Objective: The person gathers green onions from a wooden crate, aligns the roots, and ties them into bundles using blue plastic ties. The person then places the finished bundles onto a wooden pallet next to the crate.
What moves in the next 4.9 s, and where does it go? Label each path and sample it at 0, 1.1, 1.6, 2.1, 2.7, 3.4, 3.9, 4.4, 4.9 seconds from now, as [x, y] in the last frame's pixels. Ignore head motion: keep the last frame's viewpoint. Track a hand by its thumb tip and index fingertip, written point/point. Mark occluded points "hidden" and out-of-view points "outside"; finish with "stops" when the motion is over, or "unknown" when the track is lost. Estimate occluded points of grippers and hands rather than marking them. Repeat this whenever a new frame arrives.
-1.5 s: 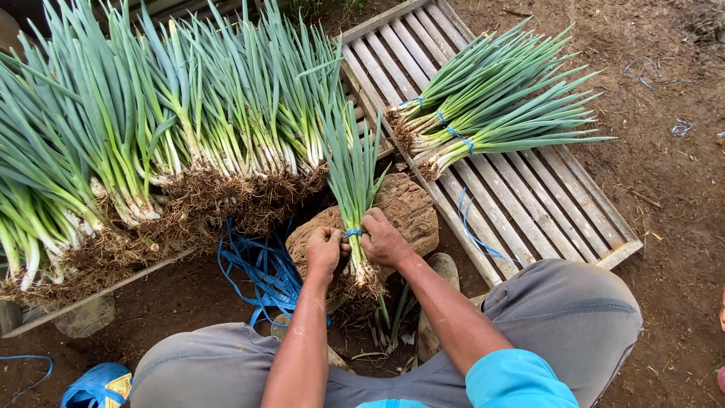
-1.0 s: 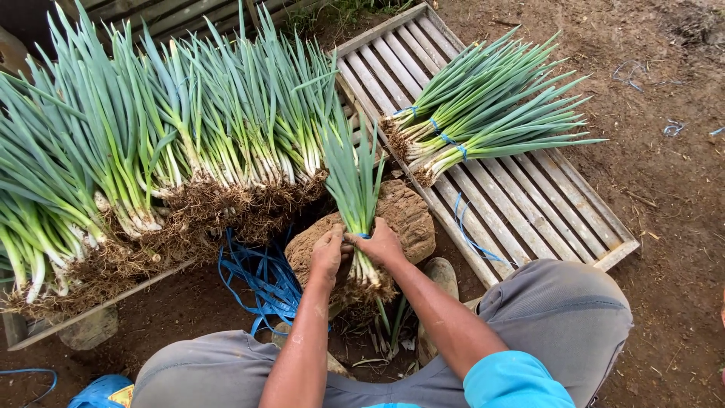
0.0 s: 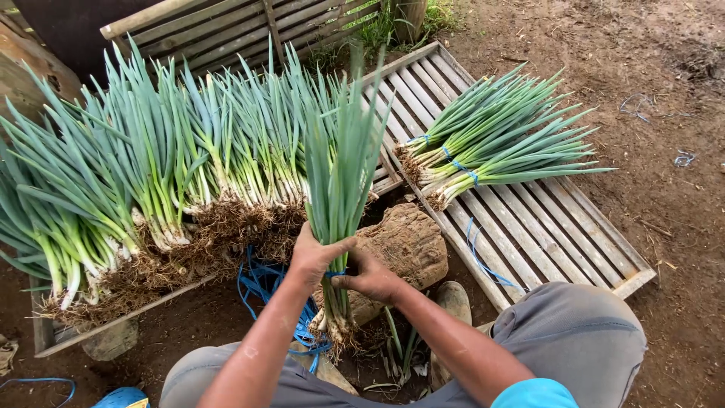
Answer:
green onion bundle with blue tie: [336, 221] [384, 199] [405, 184] [345, 203] [328, 209] [327, 209] [341, 206] [309, 182] [375, 201]
left hand: [363, 240]/[331, 222] [394, 255]/[368, 200] [407, 239]/[391, 203] [323, 234]/[317, 194] [303, 225]/[301, 189] [306, 227]/[309, 194] [328, 227]/[324, 192] [303, 220]/[288, 188] [388, 246]/[373, 210]
right hand: [330, 280]/[329, 249] [393, 222]/[379, 184] [424, 184]/[412, 151] [450, 169]/[443, 152] [419, 190]/[419, 182] [431, 177]/[432, 179] [444, 157]/[444, 156] [428, 252]/[417, 252] [365, 256]/[365, 211]

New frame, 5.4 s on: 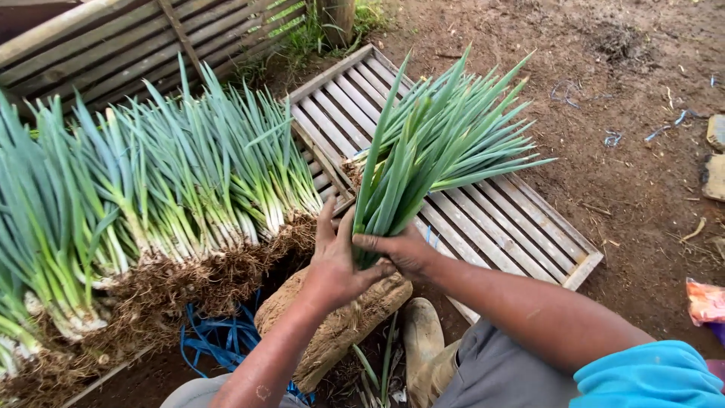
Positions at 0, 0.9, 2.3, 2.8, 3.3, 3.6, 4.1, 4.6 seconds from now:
green onion bundle with blue tie: [391, 198] [486, 172] [469, 185] [468, 187] [475, 200] stops
bunch of large green onions: hidden hidden hidden hidden hidden hidden [258, 171] [278, 171]
left hand: [400, 272]/[361, 209] [335, 327]/[326, 271] [337, 327]/[327, 271] [339, 324]/[328, 268] [317, 305]/[305, 300] [248, 324]/[242, 322] [234, 305]/[219, 297] [242, 283]/[229, 268]
right hand: [341, 243]/[354, 206] [471, 164]/[480, 179] [440, 203]/[440, 208] [440, 205]/[447, 213] [429, 194]/[433, 209] [346, 208]/[349, 201] [251, 234]/[277, 206] [305, 204]/[307, 194]

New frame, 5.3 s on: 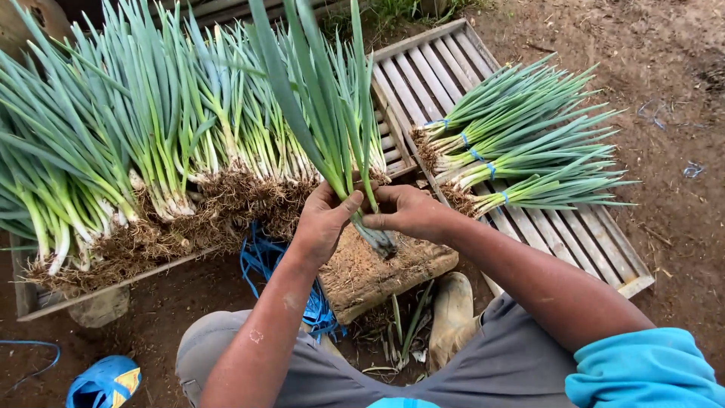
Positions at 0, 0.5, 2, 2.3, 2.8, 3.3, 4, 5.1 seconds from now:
bunch of large green onions: [331, 142] [331, 143] [342, 127] [333, 149] [342, 168] [360, 175] [384, 203] [346, 144]
left hand: [361, 193]/[360, 172] [354, 187]/[351, 178] [265, 158]/[278, 146] [262, 155]/[276, 147] [257, 156]/[272, 149] [268, 159]/[286, 148] [321, 210]/[315, 210] [360, 191]/[359, 177]
right hand: [356, 222]/[353, 203] [367, 215]/[361, 198] [408, 156]/[415, 146] [391, 197]/[389, 190] [394, 224]/[392, 225] [403, 233]/[400, 239] [427, 204]/[428, 212] [364, 202]/[369, 182]

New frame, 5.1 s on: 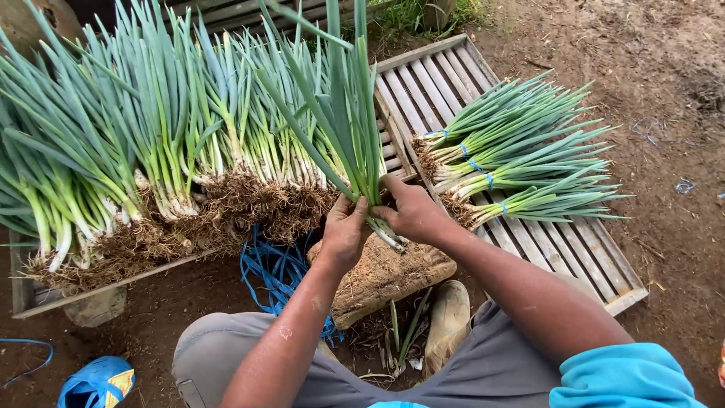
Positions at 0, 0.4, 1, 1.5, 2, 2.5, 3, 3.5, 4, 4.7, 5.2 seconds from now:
bunch of large green onions: [351, 153] [344, 152] [290, 167] [234, 160] [226, 143] [240, 141] [281, 156] [293, 161] [311, 159] [299, 159] [309, 175]
left hand: [363, 199]/[362, 185] [358, 200]/[357, 189] [307, 186]/[312, 191] [254, 171]/[263, 178] [252, 151]/[260, 164] [267, 154]/[270, 168] [309, 170]/[311, 182] [312, 177]/[319, 173] [349, 169]/[337, 173] [333, 173]/[325, 163] [326, 171]/[340, 190]
right hand: [367, 211]/[373, 191] [363, 231]/[365, 204] [355, 222]/[345, 205] [380, 194]/[381, 189] [331, 179]/[340, 166] [358, 138]/[363, 133] [425, 160]/[416, 146] [353, 256]/[351, 228] [362, 212]/[350, 195] [379, 225]/[371, 217] [370, 214]/[364, 214]

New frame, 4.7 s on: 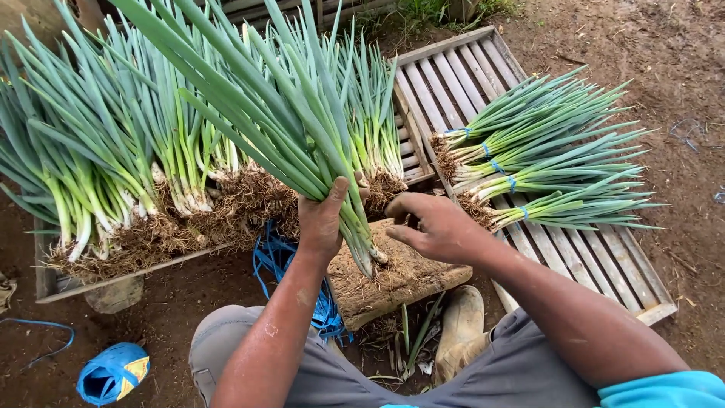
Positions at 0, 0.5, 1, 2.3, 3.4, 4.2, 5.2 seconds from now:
bunch of large green onions: [312, 159] [321, 175] [326, 183] [329, 187] [330, 169] [310, 174] [263, 166]
left hand: [346, 175]/[338, 164] [339, 172]/[354, 190] [336, 191]/[358, 188] [370, 196]/[367, 189] [371, 192]/[373, 193] [367, 191]/[358, 191] [324, 185]/[313, 190]
right hand: [392, 230]/[384, 221] [383, 217]/[377, 217] [407, 164]/[409, 143] [385, 237]/[379, 209] [396, 248]/[379, 212] [374, 238]/[378, 221] [356, 225]/[361, 211]

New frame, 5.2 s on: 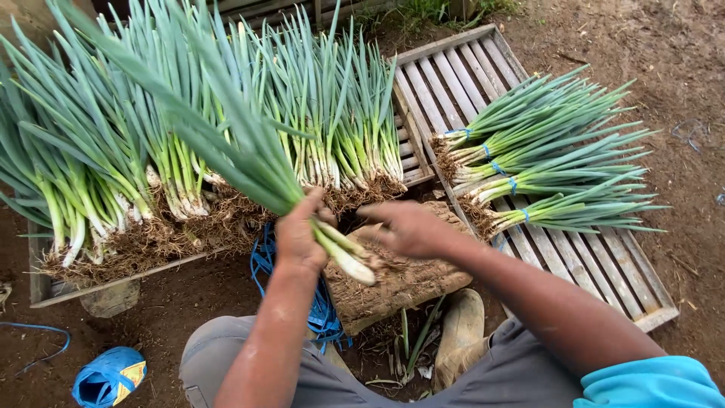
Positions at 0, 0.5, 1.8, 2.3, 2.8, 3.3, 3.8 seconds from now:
bunch of large green onions: [258, 170] [208, 179] [222, 175] [243, 176] [298, 164] [335, 159] [256, 157]
clump of thin green onions: [370, 136] [370, 136] [348, 151] [345, 147] [359, 140] [377, 165] [425, 101]
left hand: [321, 189]/[310, 194] [265, 202]/[265, 211] [280, 191]/[278, 199] [298, 189]/[296, 197] [352, 193]/[349, 199] [380, 220]/[362, 201] [344, 192]/[322, 181]
right hand: [353, 232]/[358, 216] [335, 186]/[344, 181] [354, 190]/[366, 188] [346, 177]/[359, 179] [378, 162]/[383, 160] [368, 205]/[399, 196] [406, 147]/[426, 136]

